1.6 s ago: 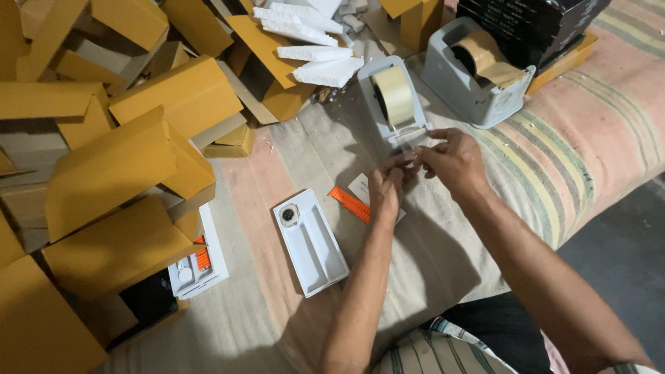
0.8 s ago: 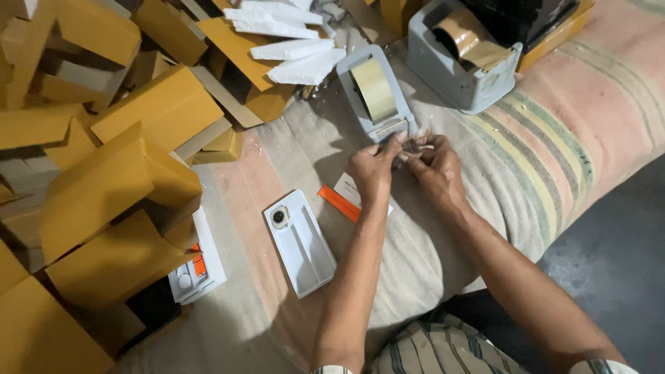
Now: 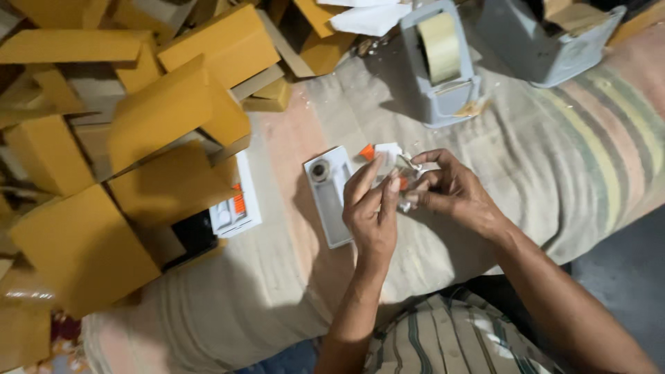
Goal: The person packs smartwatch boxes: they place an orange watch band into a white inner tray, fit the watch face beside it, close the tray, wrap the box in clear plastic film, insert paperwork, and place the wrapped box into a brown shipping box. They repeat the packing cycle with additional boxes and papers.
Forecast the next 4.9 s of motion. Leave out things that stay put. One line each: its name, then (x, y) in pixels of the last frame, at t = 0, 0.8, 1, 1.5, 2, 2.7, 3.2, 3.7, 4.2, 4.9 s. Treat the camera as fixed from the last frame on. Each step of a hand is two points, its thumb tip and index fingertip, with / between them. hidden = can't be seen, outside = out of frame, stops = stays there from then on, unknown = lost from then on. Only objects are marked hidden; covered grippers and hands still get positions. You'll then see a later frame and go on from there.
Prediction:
white inner tray with watch face: (332, 195) (332, 195) (332, 195) (356, 199) stops
strip of clear tape: (401, 187) (335, 216) (330, 214) (352, 193) (341, 176) stops
left hand: (394, 182)/(393, 169) (319, 227)/(324, 207) (313, 233)/(300, 207) (342, 209)/(338, 200) (329, 221)/(315, 201) (331, 225)/(314, 198) (329, 210)/(310, 183) (353, 187)/(332, 173) (348, 184)/(329, 173) (355, 187)/(331, 171)
right hand: (413, 197)/(414, 162) (356, 214)/(354, 216) (356, 210)/(357, 212) (370, 183)/(376, 185) (353, 167)/(357, 170) (353, 162)/(357, 165) (351, 164)/(356, 164) (348, 164)/(354, 167) (347, 164)/(355, 167) (356, 163)/(363, 166)

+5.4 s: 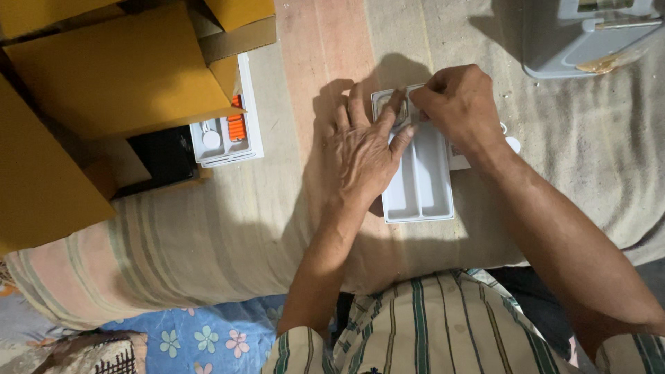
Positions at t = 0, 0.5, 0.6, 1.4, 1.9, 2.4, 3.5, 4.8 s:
left hand: (414, 130)/(399, 92) (402, 144)/(377, 105) (405, 143)/(377, 103) (404, 170)/(375, 118) (396, 192)/(385, 126) (406, 180)/(370, 130) (395, 174)/(372, 117) (388, 173)/(355, 116)
right hand: (418, 93)/(424, 102) (420, 97)/(426, 103) (418, 98)/(427, 103) (385, 186)/(401, 124) (387, 192)/(391, 135) (404, 199)/(421, 130) (419, 141)/(444, 104) (375, 154)/(400, 88)

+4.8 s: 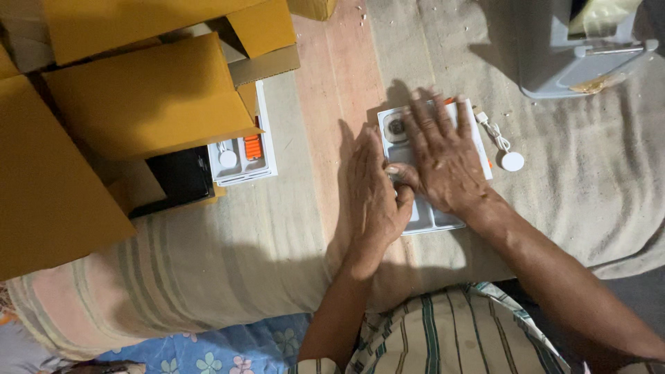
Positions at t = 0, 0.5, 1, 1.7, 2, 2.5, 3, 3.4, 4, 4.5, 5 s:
left hand: (399, 188)/(368, 134) (410, 207)/(352, 158) (409, 221)/(351, 174) (401, 215)/(359, 172) (406, 221)/(361, 174) (399, 215)/(364, 170) (453, 151)/(416, 97) (427, 135)/(399, 92) (406, 126)/(392, 83) (416, 138)/(377, 97) (386, 128)/(370, 91)
right hand: (388, 169)/(409, 107) (370, 186)/(383, 117) (355, 171)/(385, 116) (361, 169)/(384, 114) (360, 166)/(397, 105) (388, 202)/(420, 143) (483, 236)/(509, 183) (478, 229)/(509, 186) stops

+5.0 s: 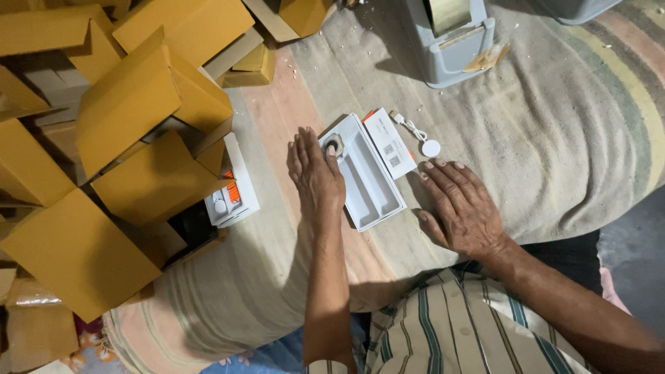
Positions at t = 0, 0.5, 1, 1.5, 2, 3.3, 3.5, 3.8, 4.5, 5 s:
strip of clear tape: hidden hidden hidden hidden hidden hidden hidden (454, 30) (462, 65) (466, 69)
left hand: (330, 151)/(307, 128) (379, 141)/(334, 117) (340, 97)/(331, 92) (344, 96)/(323, 80) (353, 106)/(333, 86) (466, 127)/(466, 101) (474, 102)/(465, 69) (484, 98)/(462, 68) (439, 103)/(452, 73) (433, 101)/(454, 70)
right hand: (420, 211)/(424, 173) (417, 212)/(422, 174) (420, 217)/(426, 178) (419, 213)/(423, 173) (417, 212)/(422, 173) (499, 2)/outside (466, 18)/outside (461, 15)/outside (478, 60)/(510, 30) (483, 58)/(511, 30)

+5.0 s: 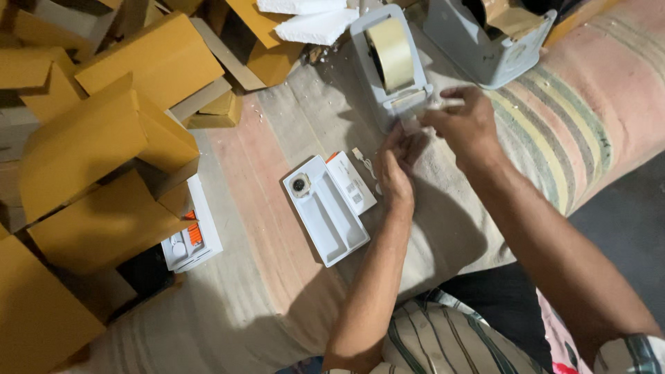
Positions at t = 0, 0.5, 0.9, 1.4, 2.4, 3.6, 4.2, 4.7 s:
strip of clear tape: (412, 122) (419, 121) (425, 117) (387, 192) (326, 229) (320, 221) (314, 218) (321, 223)
left hand: (387, 147)/(403, 121) (409, 113)/(411, 119) (414, 114)/(412, 123) (377, 196)/(379, 182) (316, 253)/(301, 239) (308, 242)/(312, 228) (309, 234)/(307, 233) (310, 237)/(315, 237)
right hand: (425, 114)/(444, 93) (422, 124)/(436, 112) (420, 128)/(437, 117) (434, 175)/(419, 172) (338, 210)/(342, 207) (325, 215)/(332, 208) (321, 217)/(325, 209) (330, 214)/(325, 172)

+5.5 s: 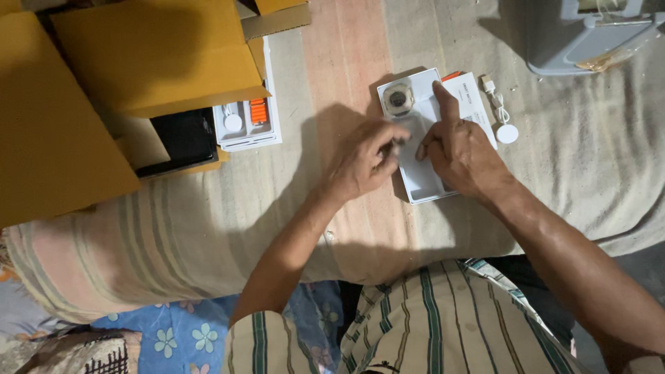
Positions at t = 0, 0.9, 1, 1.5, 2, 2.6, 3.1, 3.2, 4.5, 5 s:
white watch charging cable: (501, 114) (501, 114) (501, 114) (500, 117) (524, 133) (407, 137) (406, 145) stops
left hand: (400, 152)/(406, 139) (397, 143)/(401, 133) (400, 143)/(401, 133) (398, 147)/(399, 138) (399, 143)/(401, 133) (398, 145)/(400, 138) (404, 145)/(403, 137) (406, 145)/(406, 136) (404, 157)/(407, 109) (398, 156)/(406, 87)
right hand: (439, 142)/(443, 84) (483, 137)/(505, 99) (503, 137)/(521, 114) (508, 94)/(484, 94) (527, 168)/(541, 151) (413, 162)/(420, 152) (420, 165)/(412, 145) (420, 163)/(411, 146) (413, 153)/(414, 144) (428, 171)/(407, 144)

